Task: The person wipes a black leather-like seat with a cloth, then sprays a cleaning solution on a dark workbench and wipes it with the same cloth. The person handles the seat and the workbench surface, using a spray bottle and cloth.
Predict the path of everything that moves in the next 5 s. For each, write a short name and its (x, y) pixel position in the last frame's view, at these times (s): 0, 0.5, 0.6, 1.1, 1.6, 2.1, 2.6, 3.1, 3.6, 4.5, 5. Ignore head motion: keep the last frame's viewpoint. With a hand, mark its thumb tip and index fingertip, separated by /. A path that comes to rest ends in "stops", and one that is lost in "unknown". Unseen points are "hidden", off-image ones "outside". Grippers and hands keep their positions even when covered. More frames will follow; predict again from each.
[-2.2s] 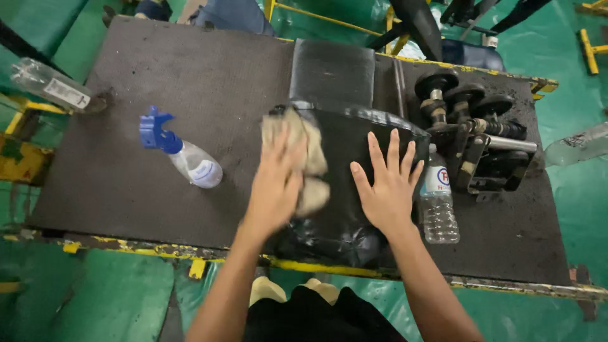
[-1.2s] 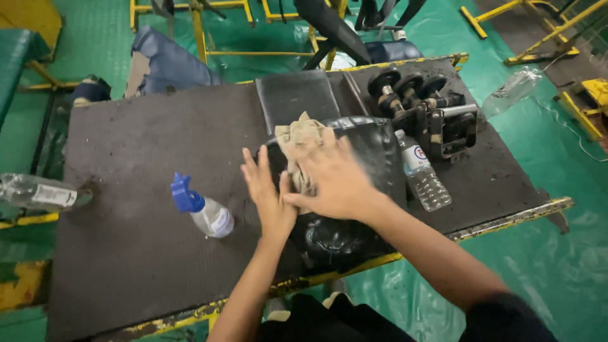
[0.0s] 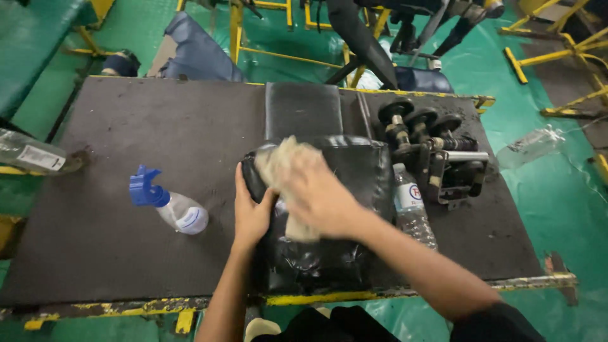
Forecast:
beige cleaning cloth: (290, 181) (359, 181) (350, 154) (310, 245) (341, 162) (276, 200) (304, 159) (275, 234) (354, 208) (330, 193) (222, 235)
black leather-like seat cushion: (321, 214) (309, 212) (307, 215) (301, 206) (314, 220) (326, 209) (307, 223) (305, 202) (313, 216) (301, 236) (311, 229)
left hand: (274, 187)/(239, 163) (282, 196)/(236, 162) (282, 197)/(237, 163) (271, 192)/(230, 161) (264, 242)/(205, 207) (297, 238)/(238, 198) (297, 240)/(212, 214) (265, 237)/(200, 207) (259, 259)/(241, 234) (240, 246)/(215, 217) (251, 241)/(231, 219)
right hand: (290, 205)/(280, 167) (354, 189)/(362, 155) (345, 158)/(354, 129) (309, 278)/(301, 238) (331, 170)/(339, 135) (270, 221)/(249, 198) (281, 156)/(287, 154) (263, 253)/(247, 236) (347, 214)/(347, 181) (332, 200)/(342, 159) (209, 243)/(192, 224)

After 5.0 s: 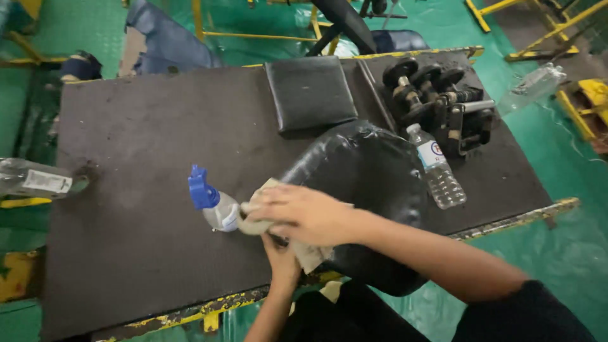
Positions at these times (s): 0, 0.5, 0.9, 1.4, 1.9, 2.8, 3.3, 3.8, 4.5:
beige cleaning cloth: (285, 224) (319, 165) (370, 164) (348, 239) (389, 185) (394, 242) (426, 173) (409, 138) (420, 183)
black leather-like seat cushion: (353, 204) (354, 206) (348, 199) (349, 191) (345, 199) (366, 189) (368, 189) (371, 189) (361, 191)
left hand: (297, 229)/(270, 212) (303, 220)/(263, 197) (297, 222)/(262, 197) (291, 221)/(258, 204) (292, 225)/(261, 206) (382, 193)/(364, 156) (386, 194)/(366, 156) (387, 192)/(371, 159) (367, 190)/(362, 164)
right hand: (275, 235)/(252, 219) (312, 176)/(300, 159) (372, 174)/(358, 150) (369, 265)/(344, 247) (393, 204)/(379, 184) (408, 265)/(403, 242) (428, 181)/(437, 159) (412, 139)/(405, 120) (427, 188)/(428, 170)

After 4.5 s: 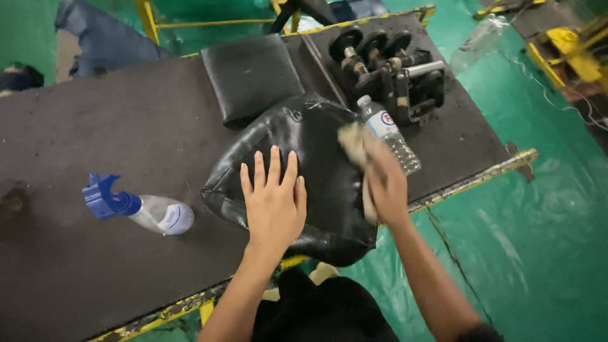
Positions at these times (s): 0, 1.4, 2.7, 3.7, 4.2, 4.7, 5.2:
beige cleaning cloth: (363, 163) (331, 234) (339, 259) (300, 137) (289, 160) (266, 165) (343, 197)
black leather-like seat cushion: (295, 181) (297, 167) (332, 151) (322, 200) (322, 191) (328, 189) (336, 189)
left hand: (300, 179)/(292, 152) (303, 208)/(284, 158) (275, 214)/(294, 167) (290, 230)/(262, 192) (283, 223)/(260, 190) (289, 224)/(265, 193) (290, 216)/(254, 175)
right hand: (370, 167)/(369, 149) (324, 237)/(331, 219) (358, 274)/(351, 265) (302, 144)/(285, 126) (270, 158)/(258, 141) (249, 166)/(233, 151) (353, 209)/(332, 194)

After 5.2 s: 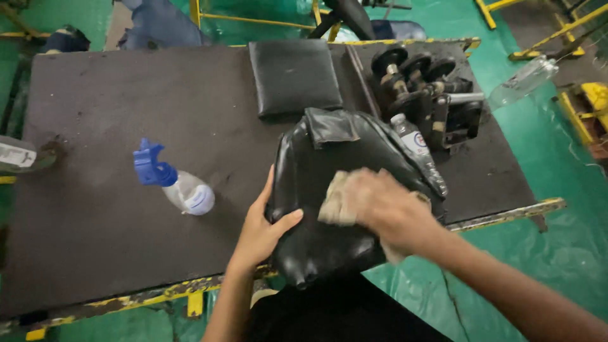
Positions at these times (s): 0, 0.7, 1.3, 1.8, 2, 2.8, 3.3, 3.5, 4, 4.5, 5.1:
beige cleaning cloth: (356, 204) (398, 201) (293, 140) (407, 200) (414, 196) (297, 295) (272, 169) (268, 137) (278, 269) (424, 196) (395, 201)
black leather-like seat cushion: (350, 195) (351, 193) (343, 181) (335, 182) (339, 180) (345, 166) (332, 172) (335, 172) (338, 172) (339, 187) (368, 263)
left hand: (300, 211)/(273, 164) (293, 204)/(269, 168) (273, 190)/(272, 173) (271, 192)/(269, 173) (277, 194)/(268, 173) (289, 198)/(264, 180) (268, 198)/(263, 180) (269, 195)/(263, 174) (255, 190)/(255, 169) (295, 191)/(290, 175) (338, 286)/(331, 228)
right hand: (364, 217)/(347, 199) (401, 215)/(399, 195) (268, 148)/(256, 124) (412, 211)/(415, 195) (404, 214)/(418, 194) (321, 297)/(303, 297) (268, 161)/(249, 136) (261, 127)/(251, 109) (293, 288)/(274, 275) (439, 161)/(435, 153) (387, 179)/(352, 162)

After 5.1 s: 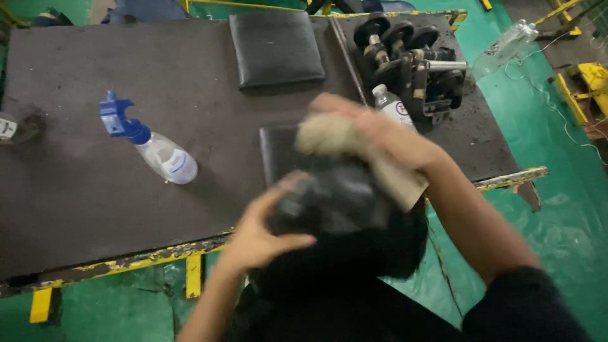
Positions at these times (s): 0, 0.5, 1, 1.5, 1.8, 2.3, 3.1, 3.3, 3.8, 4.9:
beige cleaning cloth: (361, 152) (399, 173) (505, 165) (316, 188) (311, 102) (309, 82) (397, 183) (380, 217) (374, 234) (318, 160)
black leather-like seat cushion: (337, 214) (303, 191) (348, 138) (306, 147) (310, 165) (299, 151) (304, 142) (301, 147) (312, 151) (288, 147)
left hand: (310, 239)/(303, 185) (240, 209)/(235, 189) (244, 164)/(234, 142) (246, 175)/(249, 157) (253, 183)/(254, 165) (245, 181)/(245, 161) (235, 169)/(231, 150) (232, 176)/(227, 162) (381, 244)/(375, 172) (341, 240)/(332, 193)
right hand: (350, 129)/(320, 118) (398, 167)/(386, 141) (390, 244)/(410, 159) (320, 210)/(310, 166) (295, 92)/(309, 80) (300, 76)/(299, 64) (400, 186)/(412, 175) (380, 219)/(401, 202) (388, 223)/(378, 207) (329, 178)/(318, 149)

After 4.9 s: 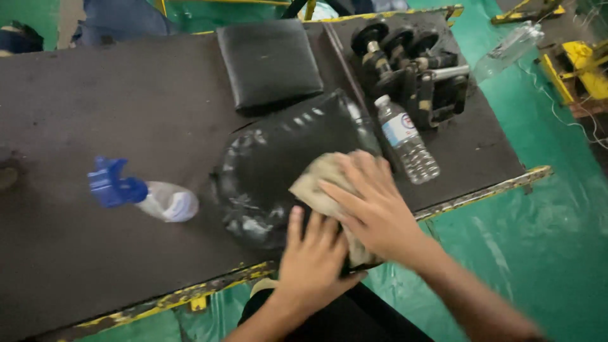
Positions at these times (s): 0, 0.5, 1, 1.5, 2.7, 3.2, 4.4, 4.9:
beige cleaning cloth: (331, 192) (292, 134) (326, 125) (366, 273) (301, 244) (342, 239) (275, 216) (295, 134)
black leather-like seat cushion: (295, 176) (312, 192) (312, 194) (310, 172) (310, 175) (298, 173) (314, 178) (311, 191)
left hand: (360, 271)/(346, 222) (352, 278)/(353, 230) (353, 266)/(349, 226) (341, 252)/(342, 233) (293, 241)/(288, 214) (266, 224)/(217, 187) (255, 216)/(227, 188) (259, 218)/(232, 190)
right hand: (344, 210)/(329, 180) (248, 131)/(263, 129) (305, 114)/(306, 99) (359, 275)/(346, 250) (319, 262)/(315, 228) (330, 250)/(368, 181) (263, 214)/(272, 167) (307, 103)/(314, 97)

